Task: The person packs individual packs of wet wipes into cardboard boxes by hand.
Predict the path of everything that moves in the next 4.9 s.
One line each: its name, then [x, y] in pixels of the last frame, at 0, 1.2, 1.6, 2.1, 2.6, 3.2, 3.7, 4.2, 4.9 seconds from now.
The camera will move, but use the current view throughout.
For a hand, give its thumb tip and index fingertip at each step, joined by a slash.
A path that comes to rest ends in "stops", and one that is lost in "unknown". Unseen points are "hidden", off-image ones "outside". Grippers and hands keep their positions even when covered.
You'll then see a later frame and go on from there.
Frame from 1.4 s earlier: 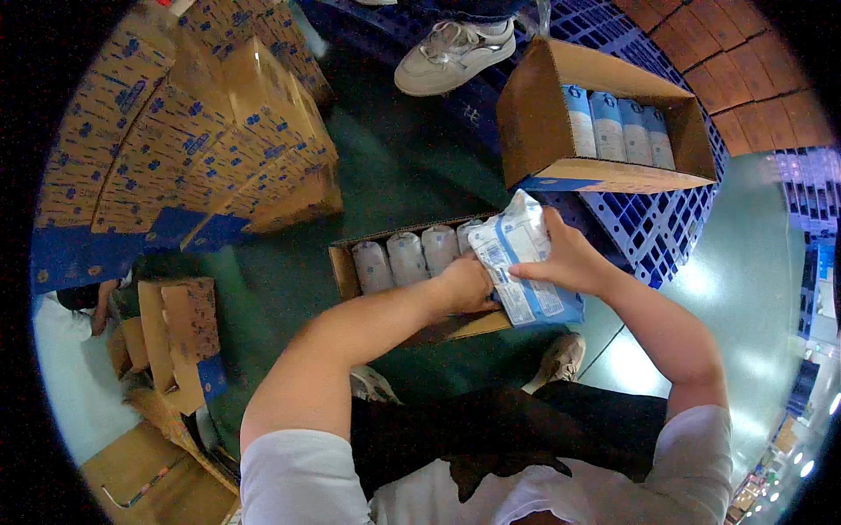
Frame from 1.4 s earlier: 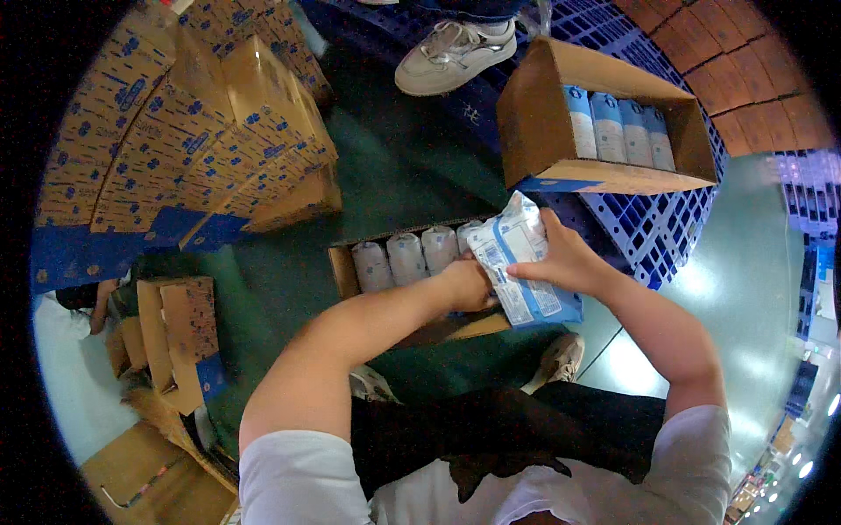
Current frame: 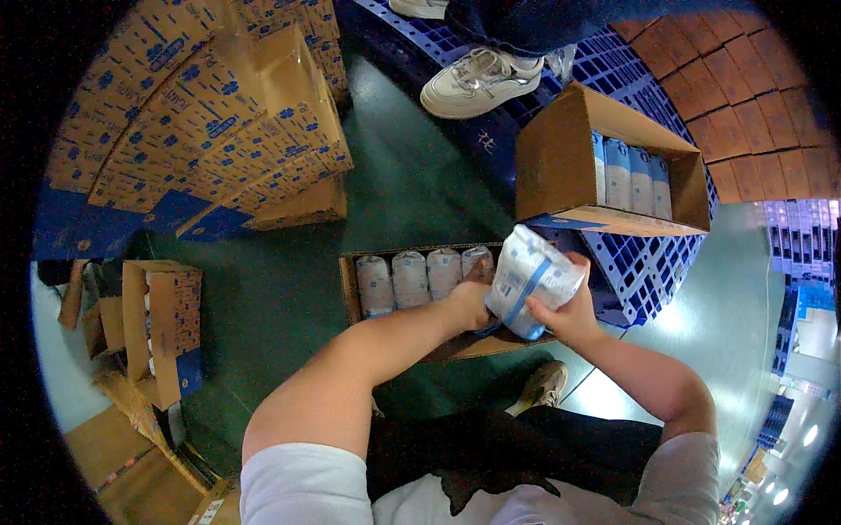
open cardboard box of wipes: [440, 302] [440, 302] [434, 302] [565, 336] [684, 274] [686, 169] [636, 55] outside outside
open cardboard box of wipes: [610, 168] [610, 168] [610, 168] [610, 168] [610, 168] [555, 214] [457, 302] [453, 320] [465, 296]
blue and white wipes pack: [532, 282] [501, 290] [510, 296] [625, 324] [690, 242] [664, 122] [610, 20] hidden hidden
blue and white wipes pack: hidden hidden hidden [586, 164] [586, 164] [520, 205] [409, 308] [404, 320] [398, 310]
blue and white wipes pack: [598, 168] [598, 168] [598, 168] [598, 168] [598, 168] [535, 215] [436, 304] [434, 315] [433, 309]
blue and white wipes pack: [618, 175] [618, 175] [618, 175] [618, 175] [618, 175] [557, 222] [465, 299] [469, 309] [471, 303]
blue and white wipes pack: [640, 181] [640, 181] [640, 181] [640, 181] [640, 181] [590, 226] [495, 292] [501, 304] [498, 291]
blue and white wipes pack: [661, 186] [661, 186] [661, 186] [661, 186] [661, 186] [624, 226] [526, 283] [536, 296] [531, 286]
left hand: [499, 317]/[507, 297] [425, 331]/[426, 321] [339, 315]/[329, 310] [411, 369]/[409, 346] [663, 338]/[679, 305] [521, 304]/[526, 288] [426, 393]/[430, 364] [429, 388]/[438, 366] [369, 313]/[375, 277]
right hand: [531, 301]/[561, 255] [495, 313]/[497, 305] [554, 295]/[570, 264] [660, 336]/[658, 331] [696, 325]/[693, 327] [709, 219]/[707, 183] [665, 71]/[643, 74] [596, 73]/[583, 69] [449, 305]/[443, 287]

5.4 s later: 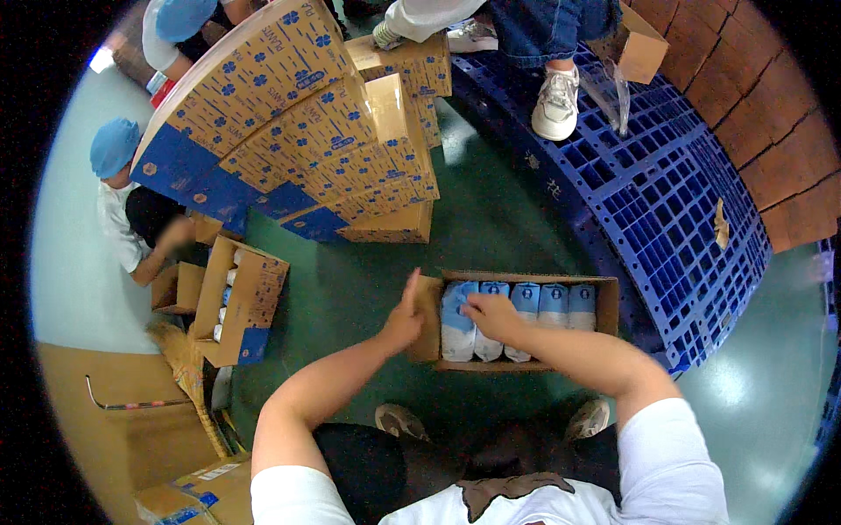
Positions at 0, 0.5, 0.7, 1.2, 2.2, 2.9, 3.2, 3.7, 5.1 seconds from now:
blue and white wipes pack: [459, 320] [527, 252] [574, 225] [583, 210] [480, 329] [471, 325] stops
blue and white wipes pack: [491, 323] [491, 323] [491, 323] [491, 323] hidden [493, 323] [499, 330] [543, 254] [496, 327]
left hand: [421, 309]/[417, 271] [525, 236]/[507, 216] [565, 200]/[532, 186] [583, 157]/[545, 166] [431, 322]/[431, 310] [458, 348]/[459, 340] [470, 319]/[467, 322] [539, 213]/[517, 211] [482, 370]/[475, 328]
right hand: [464, 310]/[472, 310] [590, 199]/[553, 197] [584, 186]/[572, 185] [601, 157]/[582, 169] [474, 334]/[499, 302] [484, 326]/[497, 324] [505, 332]/[513, 332] [542, 232]/[553, 214] [485, 320]/[509, 286]

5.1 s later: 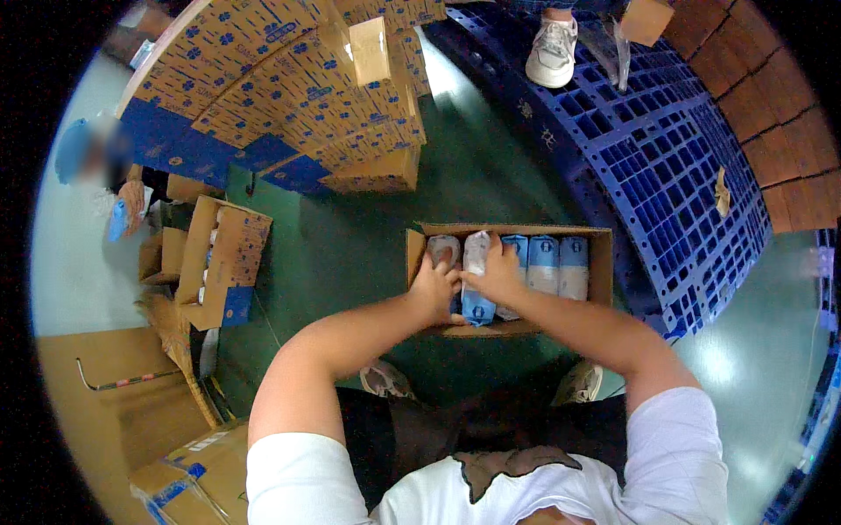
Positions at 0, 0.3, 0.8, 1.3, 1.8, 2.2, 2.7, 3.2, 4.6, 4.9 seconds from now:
open cardboard box of wipes: [513, 278] [513, 278] [513, 278] [513, 278] [513, 278] [513, 278] [513, 278] [513, 278] [513, 278] [519, 325]
blue and white wipes pack: [478, 278] [501, 338] stops
blue and white wipes pack: [514, 269] [514, 269] [516, 279] [549, 169] [535, 172] [540, 184] [533, 277] [518, 276] [534, 334] [534, 334]
blue and white wipes pack: [543, 269] [543, 269] [543, 269] [543, 269] [543, 269] [543, 269] hidden hidden [550, 269] [534, 195]
left hand: [465, 325]/[457, 281] [455, 301]/[459, 285] [464, 314]/[473, 281] [523, 160]/[500, 147] [506, 130]/[498, 135] [483, 131]/[504, 150] [472, 318]/[488, 285] [466, 317]/[484, 282] [476, 230]/[474, 212] [491, 285]/[487, 272]
right hand: [467, 272]/[492, 237] [478, 286]/[477, 272] [510, 264]/[514, 262] [542, 171]/[545, 151] [534, 152]/[530, 145] [541, 159]/[525, 155] [524, 279]/[542, 259] [535, 278]/[512, 272] [556, 275]/[562, 272] [557, 180]/[566, 191]

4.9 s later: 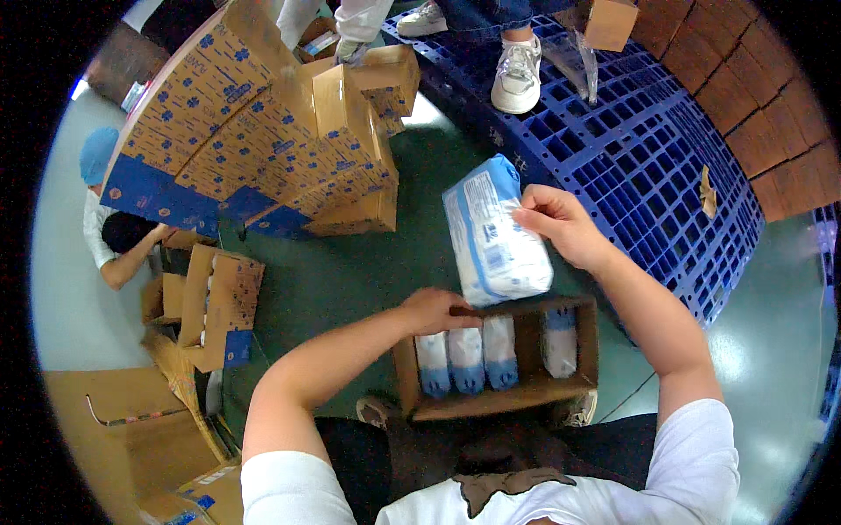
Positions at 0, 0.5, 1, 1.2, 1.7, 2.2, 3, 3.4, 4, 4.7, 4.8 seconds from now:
open cardboard box of wipes: [499, 358] [503, 375] stops
blue and white wipes pack: [495, 232] [467, 171] [504, 169] [567, 219] [537, 367] [530, 357] [542, 362] [554, 367] stops
blue and white wipes pack: [560, 341] [560, 341] [560, 341] [560, 341] [560, 341] [560, 341] [554, 346] [522, 254] [533, 235] [551, 369] [573, 359]
left hand: [471, 320]/[467, 307] [453, 141]/[440, 146] [500, 134]/[472, 135] [519, 256]/[500, 208] [529, 376]/[547, 353] [486, 386]/[494, 369] [525, 343]/[549, 346] [535, 279]/[511, 218] [526, 205]/[505, 193] [542, 389]/[568, 360] [517, 396]/[537, 356]
right hand: [516, 215]/[527, 224] [471, 136]/[481, 144] [517, 134]/[508, 134] [570, 225]/[554, 198] [548, 393]/[531, 357] [538, 379]/[521, 367] [586, 374]/[588, 362] [577, 245]/[556, 219] [538, 222]/[549, 200] [561, 389]/[559, 338] [561, 359]/[588, 328]

